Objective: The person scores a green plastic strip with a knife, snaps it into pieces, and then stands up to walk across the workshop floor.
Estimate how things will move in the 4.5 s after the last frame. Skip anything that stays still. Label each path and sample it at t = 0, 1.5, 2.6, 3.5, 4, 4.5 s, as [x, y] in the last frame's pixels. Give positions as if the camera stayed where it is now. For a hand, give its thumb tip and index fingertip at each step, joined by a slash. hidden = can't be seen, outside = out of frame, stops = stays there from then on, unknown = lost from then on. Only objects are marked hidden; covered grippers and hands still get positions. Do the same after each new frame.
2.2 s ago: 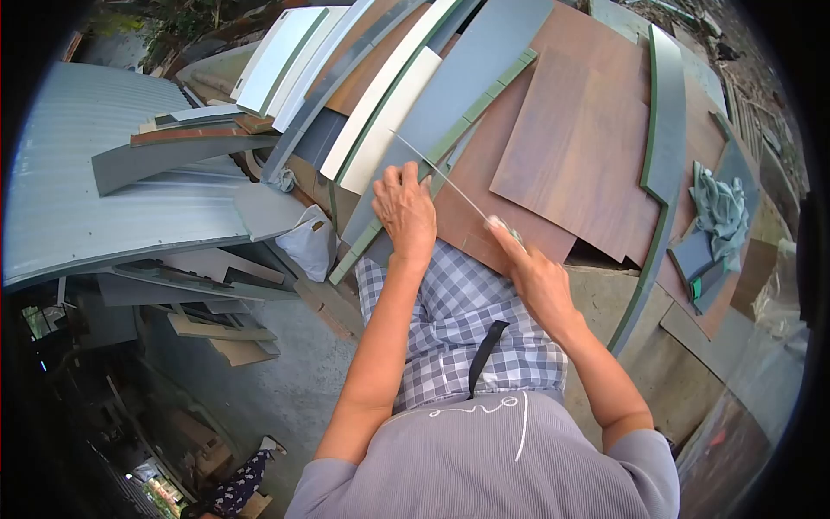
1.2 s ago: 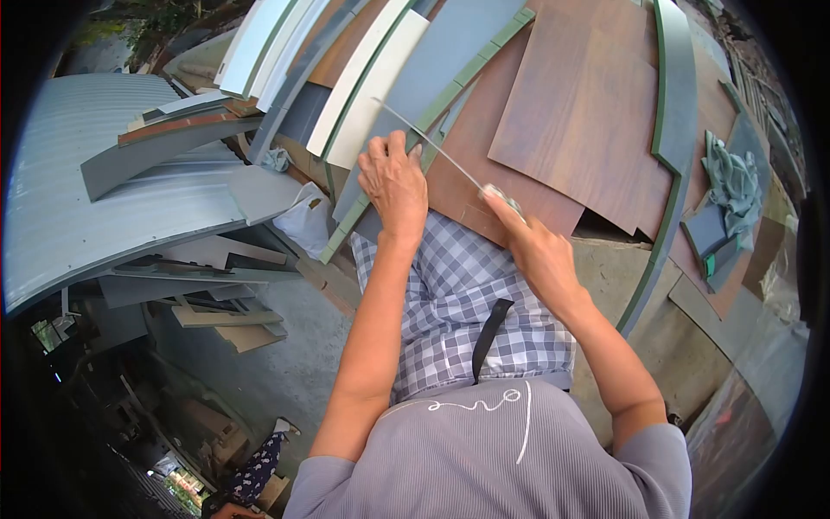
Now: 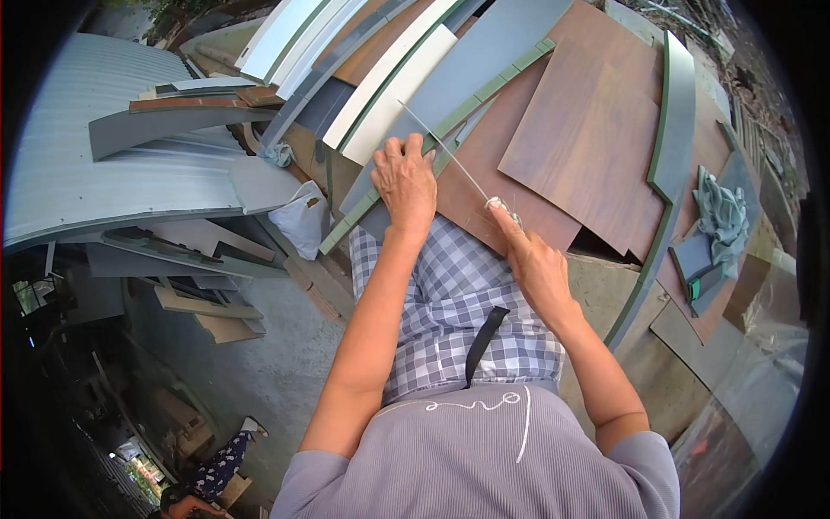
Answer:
thin saw-blade knife with wrapped handle: [464, 170] [480, 150] [468, 151] [439, 115] [463, 150] [465, 151]
long green scored plastic strip: [421, 147] [397, 149] [397, 156] stops
left hand: [429, 156]/[420, 147] [440, 129]/[429, 113] [438, 137]/[428, 129] stops
right hand: [514, 246]/[495, 204] [524, 235]/[517, 191] [512, 232]/[497, 185] [488, 196]/[470, 149] [507, 234]/[492, 187] [508, 235]/[492, 189]

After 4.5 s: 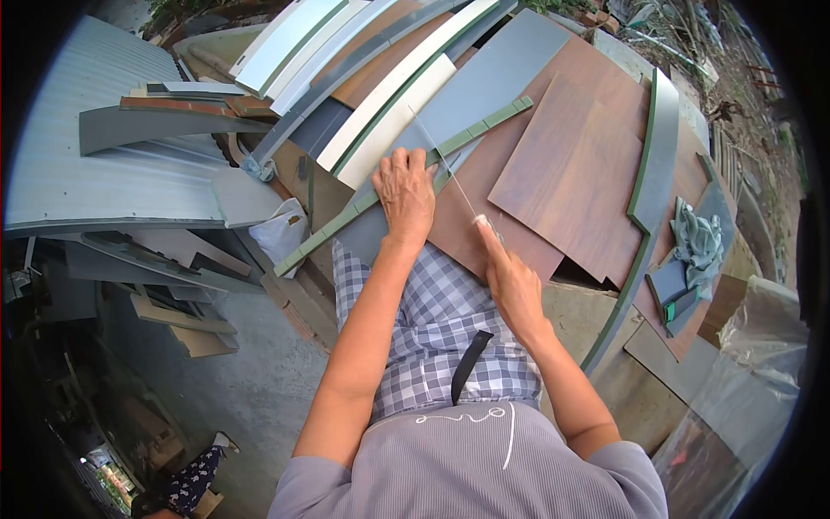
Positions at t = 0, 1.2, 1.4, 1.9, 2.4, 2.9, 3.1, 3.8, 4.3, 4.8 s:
thin saw-blade knife with wrapped handle: [458, 183] [444, 162] [450, 178] [459, 190] [447, 171] [436, 156] [454, 190] [419, 141] [474, 210] [466, 187]
long green scored plastic strip: [389, 184] [391, 179] [392, 179] [390, 178] [388, 180] [388, 180] [388, 181] [386, 184] [377, 187] [347, 202]
left hand: [429, 169]/[422, 160] [427, 169]/[420, 160] [428, 169]/[420, 160] [428, 169]/[420, 158] [425, 169]/[418, 160] [423, 169]/[417, 161] [423, 169]/[418, 160] [424, 167]/[414, 160] [422, 167]/[414, 159] [386, 188]/[374, 171]
right hand: [494, 265]/[483, 222] [485, 242]/[470, 199] [488, 254]/[473, 213] [495, 262]/[482, 221] [486, 249]/[473, 205] [478, 236]/[465, 192] [490, 260]/[478, 220] [465, 216]/[449, 172] [509, 290]/[512, 249] [498, 270]/[501, 230]

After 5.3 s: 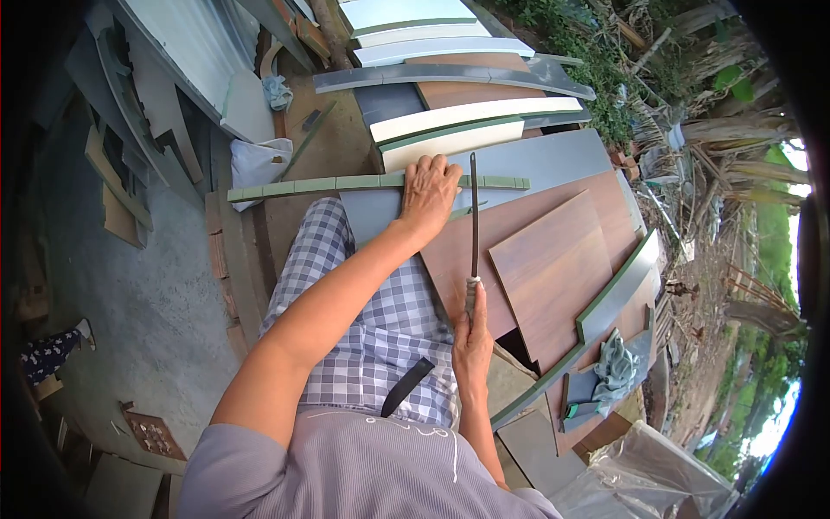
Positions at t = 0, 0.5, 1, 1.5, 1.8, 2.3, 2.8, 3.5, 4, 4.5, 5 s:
thin saw-blade knife with wrapped handle: [475, 240] [471, 229] [465, 170] [461, 163] [464, 201] [459, 163] [456, 157] [458, 165] [457, 151] [459, 161] [462, 202]
right hand: [464, 317]/[480, 284] [461, 306]/[475, 271] [462, 252]/[472, 213] [464, 244]/[475, 203] [463, 284]/[472, 240] [461, 245]/[470, 206] [460, 235]/[470, 197] [462, 246]/[471, 206] [462, 234]/[470, 193] [462, 244]/[471, 204] [464, 278]/[474, 238]

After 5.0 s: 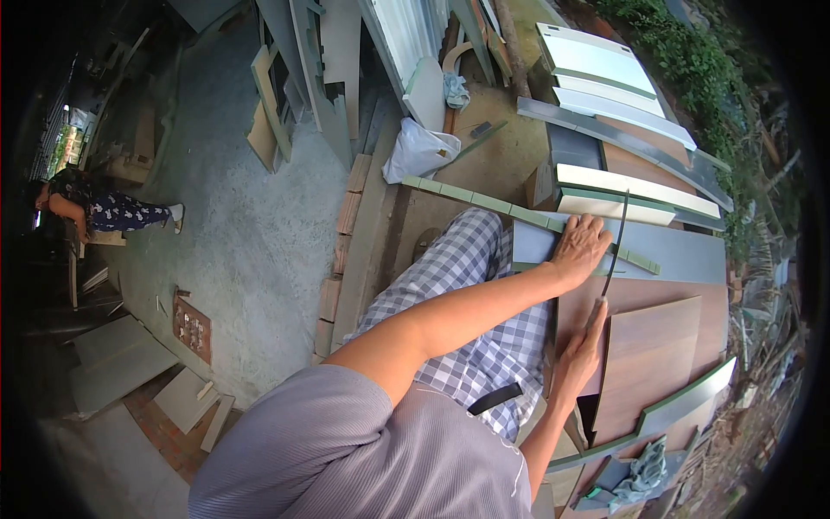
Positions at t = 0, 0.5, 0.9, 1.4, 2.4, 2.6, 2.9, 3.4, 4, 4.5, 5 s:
thin saw-blade knife with wrapped handle: [612, 265] [610, 271] [623, 221] [620, 233] [617, 252] [613, 266] [620, 229] [618, 238] [620, 225] [615, 248] [611, 265]
right hand: [587, 330]/[610, 299] [583, 336]/[606, 306] [601, 291]/[620, 261] [598, 302]/[617, 272] [591, 321]/[613, 289] [587, 335]/[610, 305] [599, 302]/[620, 269] [598, 308]/[616, 276] [602, 294]/[622, 263] [593, 314]/[613, 283] [588, 334]/[611, 299]

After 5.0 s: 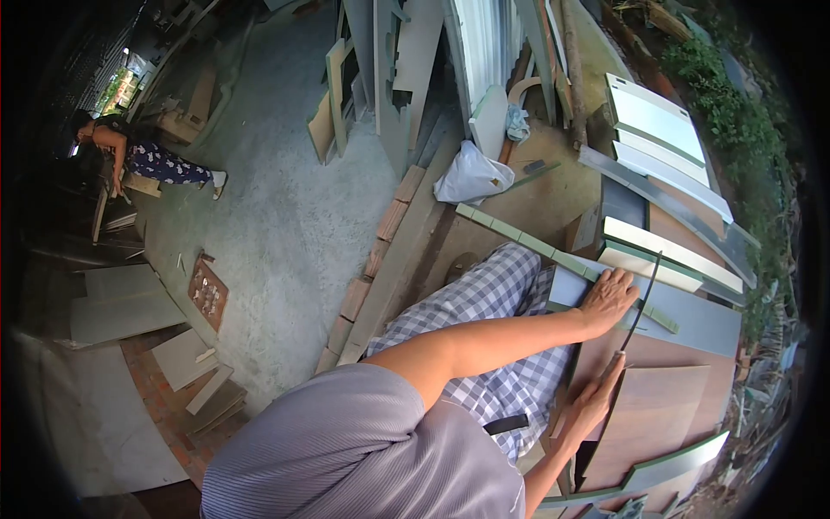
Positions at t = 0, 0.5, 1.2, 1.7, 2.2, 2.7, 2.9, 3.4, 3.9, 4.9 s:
thin saw-blade knife with wrapped handle: [637, 320] [647, 296] [641, 309] [651, 283] [651, 283] [652, 287] [649, 298] [654, 277] [650, 292] [622, 356]
right hand: [602, 381]/[630, 352] [614, 357]/[637, 331] [611, 367]/[634, 341] [622, 346]/[645, 319] [622, 348]/[645, 319] [620, 347]/[643, 321] [613, 360]/[638, 335] [622, 343]/[645, 316] [615, 352]/[641, 330] [581, 413]/[609, 392]

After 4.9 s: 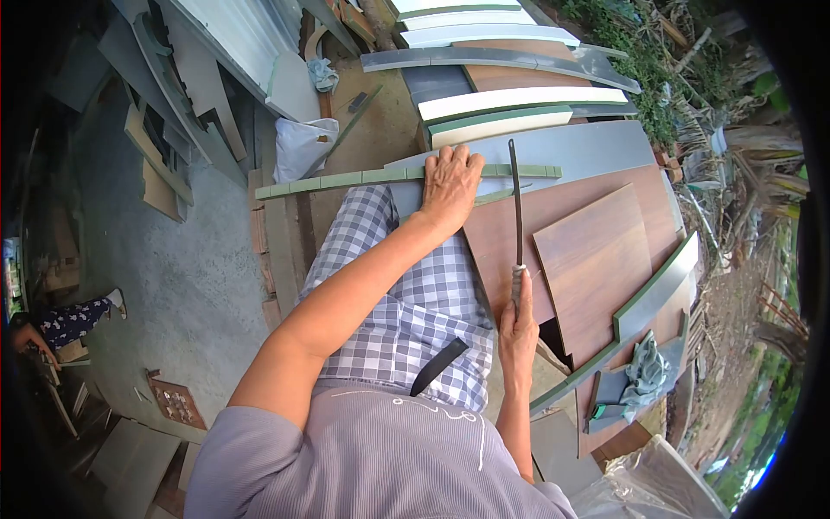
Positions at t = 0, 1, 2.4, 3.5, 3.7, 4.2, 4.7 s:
thin saw-blade knife with wrapped handle: [519, 227] [516, 210] [513, 177] [510, 193] [508, 153] [511, 185] [511, 189]
left hand: [477, 179]/[477, 168] [493, 180]/[499, 172] [491, 180]/[495, 169] unknown
right hand: [514, 306]/[528, 270] [510, 285]/[522, 248] [512, 255]/[523, 215] [511, 266]/[521, 226] [511, 235]/[521, 194] [513, 262]/[522, 221] [512, 262]/[522, 223]

